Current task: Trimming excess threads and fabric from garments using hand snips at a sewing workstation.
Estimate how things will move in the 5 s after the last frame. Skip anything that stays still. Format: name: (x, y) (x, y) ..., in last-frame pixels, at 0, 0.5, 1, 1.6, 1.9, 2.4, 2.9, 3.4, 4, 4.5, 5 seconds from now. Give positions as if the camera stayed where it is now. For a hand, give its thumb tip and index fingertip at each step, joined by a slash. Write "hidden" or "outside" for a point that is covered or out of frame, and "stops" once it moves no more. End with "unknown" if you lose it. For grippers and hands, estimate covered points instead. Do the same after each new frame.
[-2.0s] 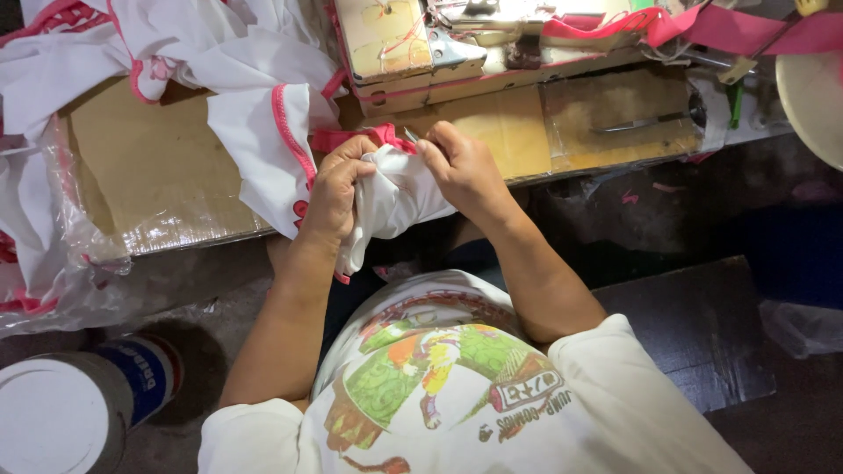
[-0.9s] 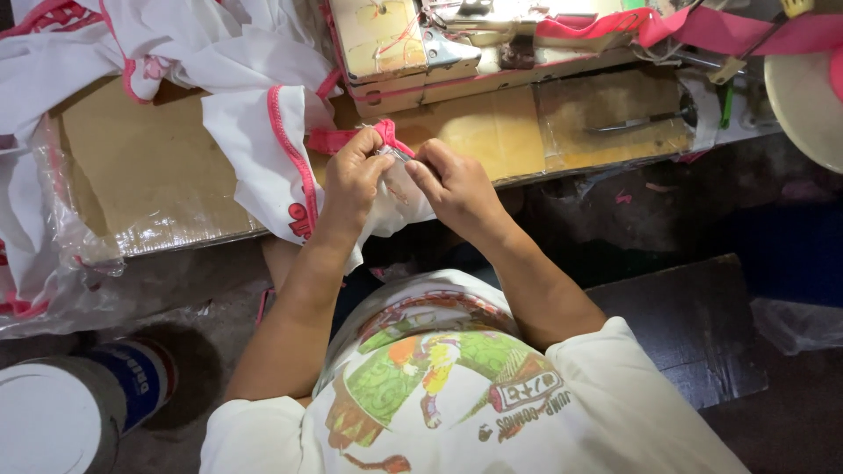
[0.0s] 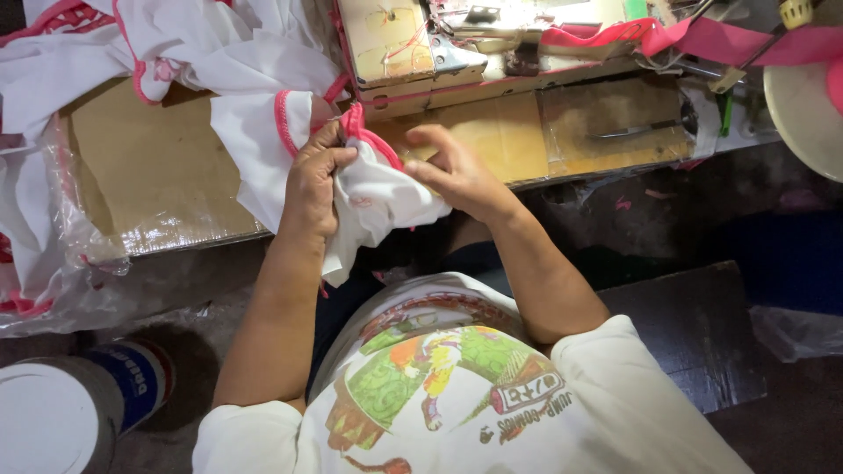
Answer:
white garment with pink trim: (366, 195) (374, 188) (373, 200) (374, 204) (374, 207) (377, 205) (373, 205) (383, 205) stops
metal thread snips: (411, 157) (449, 111) (391, 158) (392, 163) (391, 159) (391, 163) (394, 162) (392, 134) (405, 136) (398, 148) (398, 139)
pink binding strip: (353, 124) (355, 142) (357, 140) (359, 142) (360, 143) (361, 144) (358, 144) (363, 137) stops
left hand: (357, 151)/(357, 136) (368, 163)/(371, 148) (378, 165)/(379, 160) (380, 165)/(380, 161) (386, 170)/(390, 168) (382, 169)/(388, 165) (374, 169)/(379, 168) (385, 189)/(386, 190) (372, 195)/(380, 189) (395, 162)/(397, 161) (389, 173)/(388, 177)
right hand: (411, 165)/(412, 133) (426, 121)/(441, 108) (390, 168)/(389, 158) (393, 170)/(397, 170) (392, 160)/(394, 169) (390, 170)/(397, 171) (383, 170)/(392, 164) (396, 139)/(401, 144) (411, 141)/(415, 146) (400, 156)/(410, 153) (402, 146)/(407, 145)

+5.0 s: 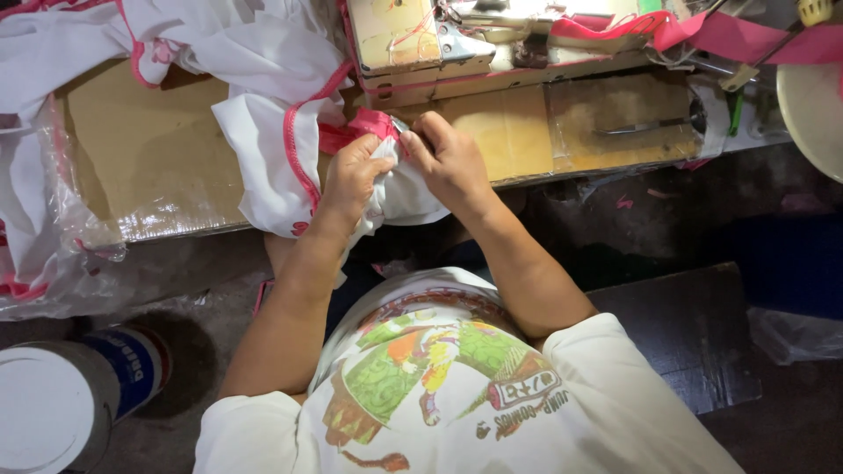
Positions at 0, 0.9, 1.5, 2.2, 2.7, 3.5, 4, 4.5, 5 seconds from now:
metal thread snips: (402, 129) (390, 130) (394, 139) (387, 150) (400, 148) (402, 138) (393, 142) (390, 145) (385, 135)
left hand: (392, 165)/(391, 168) (386, 166)/(395, 148) (389, 173)/(392, 165) (390, 157)/(387, 164) (380, 156)/(383, 150) (390, 148)/(384, 157) (391, 148)/(391, 152) (383, 144)/(382, 147) (377, 149)/(384, 147)
right hand: (405, 136)/(411, 136) (394, 134)/(397, 141) (401, 143)/(403, 151) (391, 156)/(397, 157) (407, 158)/(413, 159) (409, 146)/(415, 149) (396, 146)/(401, 152) (395, 153)/(401, 155) (387, 140)/(391, 144)

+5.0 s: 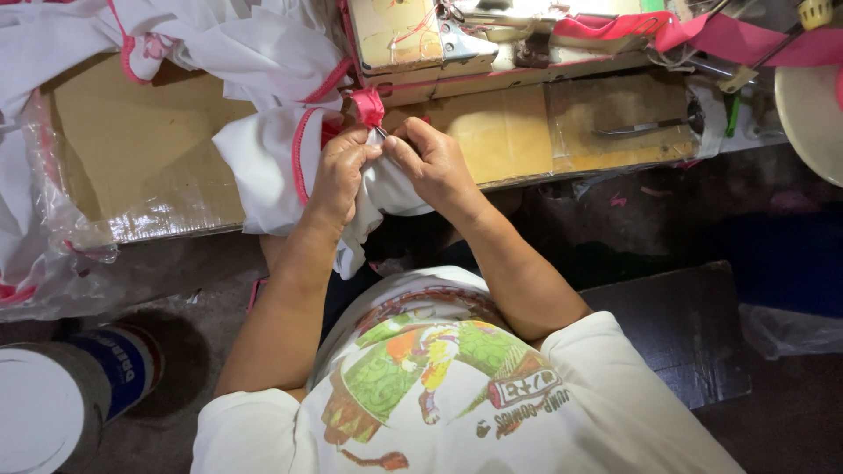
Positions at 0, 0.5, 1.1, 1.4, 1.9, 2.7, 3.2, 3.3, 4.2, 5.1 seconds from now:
metal thread snips: (385, 134) (395, 138) (396, 118) (403, 140) (394, 125) (384, 134) (381, 138) (379, 137) (388, 145) (390, 135)
pink binding strip: (366, 108) (369, 109) (377, 103) (375, 110) (351, 112) (345, 114) (345, 115) (345, 113) (350, 118) (339, 125)
right hand: (388, 139)/(391, 144) (400, 144)/(403, 150) (402, 119)/(404, 130) (407, 148)/(416, 148) (400, 130)/(406, 137) (388, 141)/(394, 146) (387, 146)/(394, 150) (384, 141)/(389, 148) (396, 150)/(401, 155) (395, 139)/(409, 148)

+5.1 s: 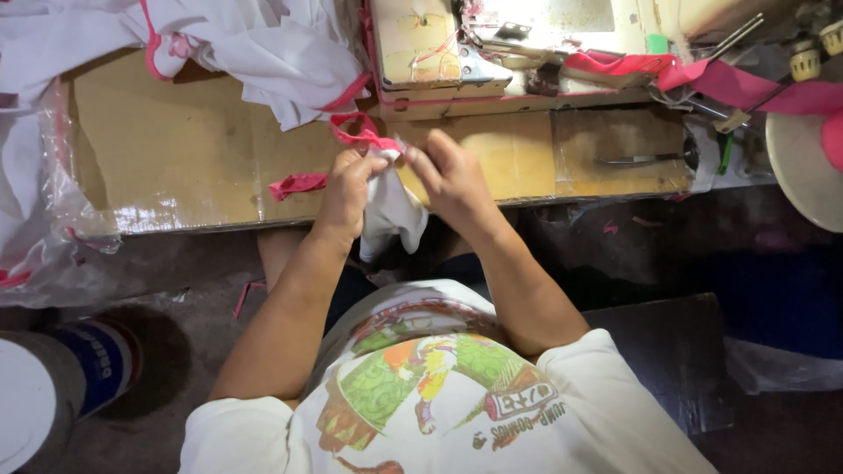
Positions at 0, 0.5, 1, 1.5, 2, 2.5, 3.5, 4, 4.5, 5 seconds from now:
left hand: (396, 158)/(388, 159) (395, 158)/(390, 156) (392, 163)/(387, 165) (384, 161)/(372, 166) (388, 156)/(385, 156) (395, 174)/(402, 164) (389, 173)/(398, 163) (395, 165)/(397, 162) stops
right hand: (407, 151)/(419, 160) (394, 155)/(400, 160) (393, 155)/(399, 160) (401, 159)/(405, 165) (400, 146)/(409, 153) (396, 139)/(407, 151) (411, 148)/(416, 152) (407, 171)/(413, 174) (403, 157)/(405, 159) (408, 155)/(409, 167)

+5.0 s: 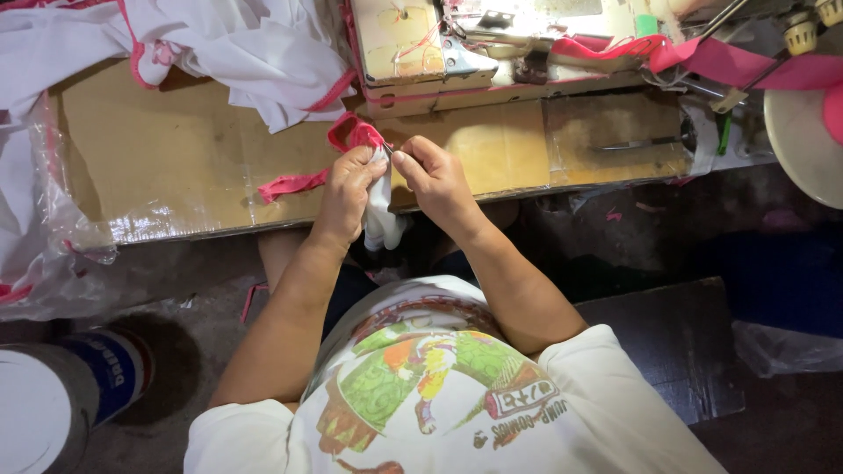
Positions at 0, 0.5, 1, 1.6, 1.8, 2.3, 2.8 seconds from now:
white garment with pink trim: (379, 211) (381, 215) (375, 208) (374, 207) (375, 206) (379, 213) (370, 275)
metal thread snips: (390, 151) (388, 159) (394, 164) (397, 157) (391, 163) (388, 162) (511, 133)
pink binding strip: (352, 134) (351, 139) (350, 135) (350, 138) (350, 137) (354, 141) (363, 152)
left hand: (384, 162)/(385, 169) (390, 163)/(394, 168) (375, 162)/(379, 165) (377, 169)/(378, 168) (374, 166)/(375, 168) (382, 175)/(387, 176) (364, 272)/(366, 277)
right hand: (397, 155)/(399, 167) (393, 164)/(396, 165) (400, 170)/(404, 179) (401, 164)/(405, 180) (396, 170)/(402, 185) (396, 164)/(399, 179) (506, 138)/(519, 137)

